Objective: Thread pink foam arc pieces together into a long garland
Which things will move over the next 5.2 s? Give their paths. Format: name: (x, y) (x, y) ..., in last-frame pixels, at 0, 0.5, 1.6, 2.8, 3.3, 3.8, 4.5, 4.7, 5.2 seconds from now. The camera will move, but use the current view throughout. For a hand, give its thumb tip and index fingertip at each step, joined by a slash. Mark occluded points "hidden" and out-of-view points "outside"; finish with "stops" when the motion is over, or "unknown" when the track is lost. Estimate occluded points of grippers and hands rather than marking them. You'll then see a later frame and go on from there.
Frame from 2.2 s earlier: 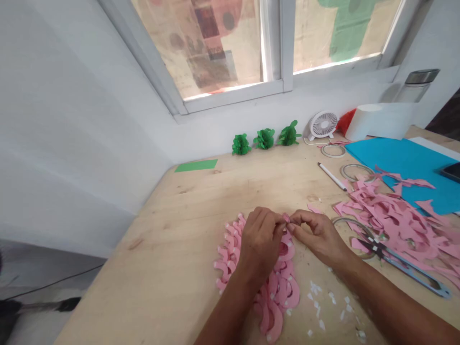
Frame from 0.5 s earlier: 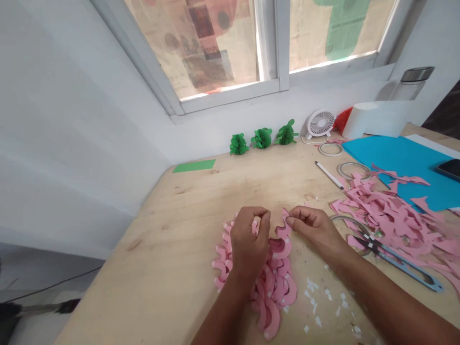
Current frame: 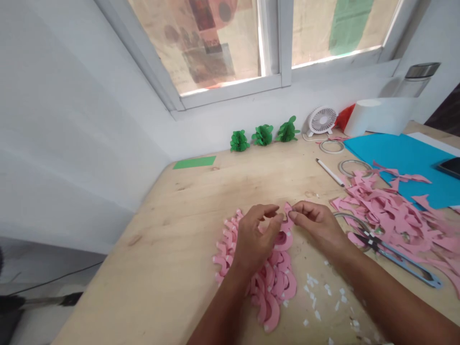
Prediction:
pink wavy foam arc piece: (285, 226) (283, 215) (281, 212) stops
left hand: (279, 217)/(280, 210) (282, 216)/(283, 216) (280, 215)/(279, 214) (279, 224)/(278, 215) (278, 225)/(280, 216) (275, 217)/(278, 211) (281, 215)/(279, 221) (281, 215)/(278, 220) (287, 219)/(282, 221)
right hand: (288, 213)/(292, 222) (290, 212)/(289, 221) (285, 221)/(291, 227) (284, 221)/(287, 227) (286, 223)/(291, 231) (284, 219)/(291, 227) stops

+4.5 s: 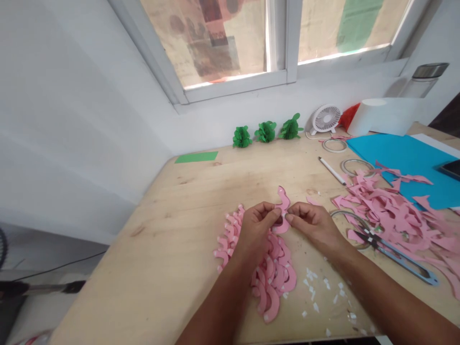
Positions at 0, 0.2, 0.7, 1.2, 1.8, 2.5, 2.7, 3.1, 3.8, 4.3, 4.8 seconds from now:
left hand: (284, 210)/(281, 215) (283, 210)/(280, 215) (289, 214)/(284, 216) (287, 213)/(283, 217) (285, 211)/(281, 218) (283, 209)/(282, 219) (281, 209)/(282, 219) (277, 208)/(280, 222) (274, 205)/(276, 219) (279, 205)/(276, 216) (280, 212)/(282, 213)

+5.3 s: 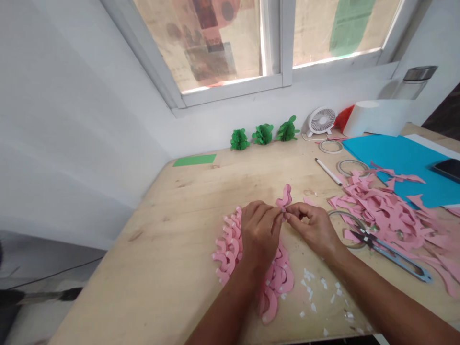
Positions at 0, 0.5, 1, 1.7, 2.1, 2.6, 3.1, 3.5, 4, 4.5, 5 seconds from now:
left hand: (279, 214)/(285, 214) (279, 213)/(281, 217) (278, 214)/(282, 217) (279, 214)/(283, 217) (277, 215)/(281, 215) (278, 214)/(281, 218) (278, 214)/(281, 219) (268, 210)/(270, 208) (262, 210)/(271, 208) (281, 216)/(278, 206) (283, 215)/(279, 206)
right hand: (286, 214)/(285, 219) (287, 215)/(284, 219) (285, 214)/(287, 221) (285, 214)/(286, 221) (285, 215)/(287, 222) (284, 216)/(287, 223) (285, 212)/(288, 219) (286, 210)/(288, 215) (287, 209)/(288, 214) (290, 208)/(290, 210) (286, 210)/(299, 221)

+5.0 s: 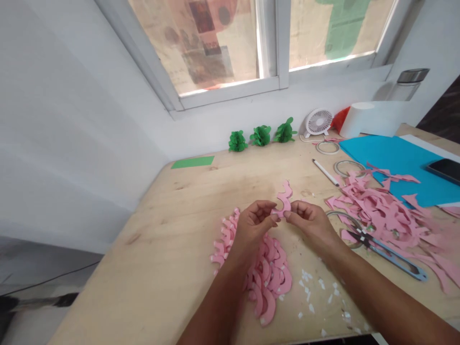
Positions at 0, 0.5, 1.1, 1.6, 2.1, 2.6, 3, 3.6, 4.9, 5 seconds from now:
left hand: (280, 216)/(276, 207) (282, 219)/(279, 213) (276, 215)/(279, 212) (278, 218)/(281, 214) (279, 221)/(279, 216) (282, 229)/(281, 214) (282, 227)/(281, 216) (279, 221)/(279, 212) (279, 217)/(275, 215) (276, 216)/(274, 212)
right hand: (283, 212)/(296, 222) (282, 214)/(286, 219) (282, 215)/(284, 219) (283, 219)/(282, 221) (282, 220)/(283, 226) (282, 220)/(282, 224) (282, 218)/(283, 223) (281, 217)/(281, 220) (282, 215)/(283, 223) (283, 214)/(284, 223)

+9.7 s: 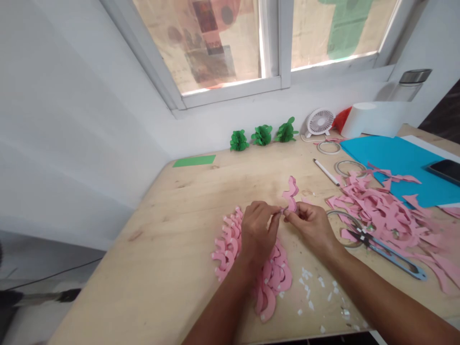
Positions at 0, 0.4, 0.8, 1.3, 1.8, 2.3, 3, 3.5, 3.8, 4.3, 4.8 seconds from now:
left hand: (279, 214)/(282, 214) (278, 213)/(282, 214) (277, 213)/(281, 214) (277, 213)/(281, 213) (276, 213)/(279, 216) (276, 214)/(279, 215) (275, 214)/(279, 215) (274, 214)/(279, 217) (274, 216)/(280, 221) (281, 225)/(290, 227) (275, 214)/(274, 219)

